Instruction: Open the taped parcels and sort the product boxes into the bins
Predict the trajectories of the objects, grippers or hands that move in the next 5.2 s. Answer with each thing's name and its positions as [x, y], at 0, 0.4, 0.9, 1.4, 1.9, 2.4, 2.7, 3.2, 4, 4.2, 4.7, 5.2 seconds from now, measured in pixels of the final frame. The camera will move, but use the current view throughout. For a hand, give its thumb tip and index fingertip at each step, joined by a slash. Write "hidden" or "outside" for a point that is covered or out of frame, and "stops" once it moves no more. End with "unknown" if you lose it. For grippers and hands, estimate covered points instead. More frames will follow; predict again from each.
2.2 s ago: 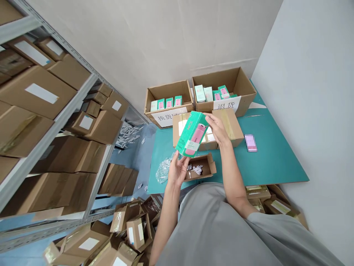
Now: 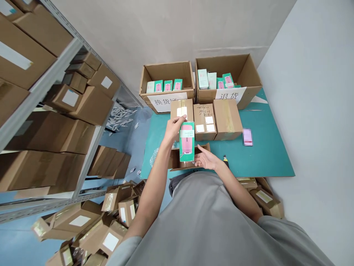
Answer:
green and pink product box: [187, 141] [199, 141] [204, 130] [213, 120] [217, 117] [216, 116] [214, 120] [216, 115] [241, 66] [235, 80] stops
small open cardboard box: [185, 160] [185, 160] [185, 160] [185, 160] [185, 160] [185, 160] [185, 160] [185, 160] [185, 160] [185, 160] [185, 160] [196, 155]
left hand: [188, 114]/[185, 123] [200, 141]/[190, 117] [195, 130]/[193, 129] [205, 114]/[202, 113] [213, 113]/[209, 111] [207, 108]/[207, 111] [208, 116]/[203, 119] [213, 116]/[209, 117] [248, 79]/[247, 75] [235, 100]/[235, 99] [159, 147]/[160, 149] [172, 160]/[180, 162]
right hand: [197, 146]/[187, 156] [200, 134]/[193, 137] [212, 119]/[209, 119] [223, 109]/[222, 110] [223, 105]/[221, 107] [225, 103]/[223, 103] [221, 106]/[223, 105] [216, 118]/[217, 115] [246, 69]/[246, 70] [237, 85]/[238, 85] [219, 138]/[218, 139] [213, 147]/[212, 150]

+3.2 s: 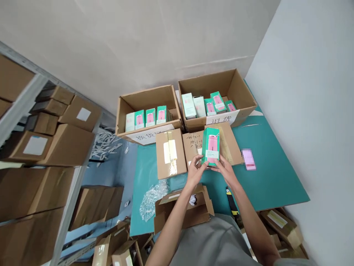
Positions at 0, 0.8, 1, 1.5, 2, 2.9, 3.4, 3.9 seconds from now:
green and pink product box: [211, 146] [231, 86] [226, 100] stops
small open cardboard box: [184, 208] [184, 208] [184, 208] [184, 208] [195, 202] [192, 212] [180, 231] [195, 205]
clear bubble wrap: [152, 199] [152, 199] [152, 199] [152, 199] [152, 199] [157, 196] [197, 220] [202, 200]
left hand: [209, 161]/[203, 157] [242, 106]/[240, 99] [231, 134]/[231, 129] [146, 209]/[150, 204] [167, 216]/[178, 211] [157, 202]/[156, 197] [189, 232]/[192, 221] [200, 201]/[202, 192]
right hand: [213, 160]/[213, 151] [238, 93]/[238, 92] [231, 111]/[231, 109] [219, 179]/[218, 175] [214, 194]/[213, 191] [202, 202]/[203, 190] [196, 243]/[189, 214] [203, 207]/[200, 195]

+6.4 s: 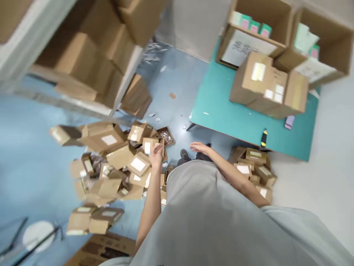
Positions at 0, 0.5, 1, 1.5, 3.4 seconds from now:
left hand: [162, 147]/[160, 146] [231, 140]/[228, 137] [253, 167]/[246, 163] [269, 169]/[261, 166] [290, 107]/[285, 100]
right hand: [188, 146]/[190, 147] [235, 188]/[233, 186] [249, 191]/[247, 190] [255, 182]/[253, 181] [305, 100]/[304, 102]

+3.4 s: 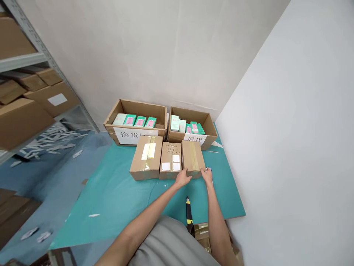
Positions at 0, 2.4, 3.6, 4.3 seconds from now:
long taped cardboard parcel: [193, 158] [147, 213] [142, 213] [143, 212]
left hand: [191, 176]/[188, 168] [111, 224]/[114, 225] [105, 230]/[107, 229] [111, 239]/[111, 228]
right hand: [200, 165]/[205, 164] [166, 214]/[168, 211] [168, 216]/[170, 216] [163, 225]/[165, 222]

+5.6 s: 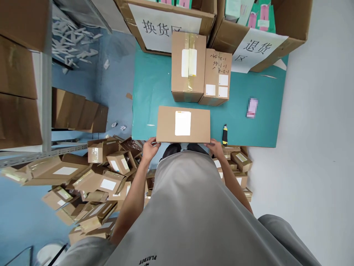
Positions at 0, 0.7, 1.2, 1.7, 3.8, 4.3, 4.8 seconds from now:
long taped cardboard parcel: [184, 125] [184, 128] [200, 126] [203, 125] [185, 124] [185, 127] [185, 123]
left hand: [160, 142]/[161, 139] [160, 127]/[160, 127] [208, 142]/[209, 134] [212, 141]/[214, 136] [158, 128]/[163, 127] [154, 131]/[159, 130] [159, 128]/[161, 129]
right hand: [204, 143]/[205, 145] [208, 128]/[208, 129] [227, 128]/[223, 130] [228, 129]/[223, 132] [202, 140]/[207, 130] [206, 137]/[205, 138] [209, 130]/[205, 132]

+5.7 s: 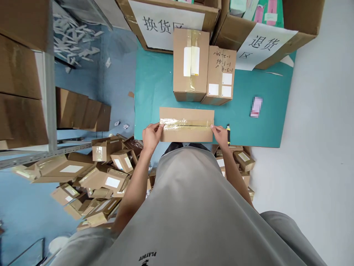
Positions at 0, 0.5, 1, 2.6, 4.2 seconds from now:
long taped cardboard parcel: [186, 124] [202, 122] [204, 121] [185, 124] [191, 123]
wide taped parcel with white label: [191, 64] [191, 64] [191, 64] [191, 64] [218, 71]
small parcel with handwriting: [221, 75] [221, 75] [221, 75] [221, 75] [246, 79]
left hand: [163, 124]/[163, 125] [207, 128]/[200, 129] [207, 126]/[205, 128] [162, 126]/[162, 117] [207, 88]/[197, 84]
right hand: [211, 124]/[210, 130] [232, 123]/[233, 132] [232, 121]/[231, 132] [206, 129]/[207, 124] [241, 95]/[241, 97]

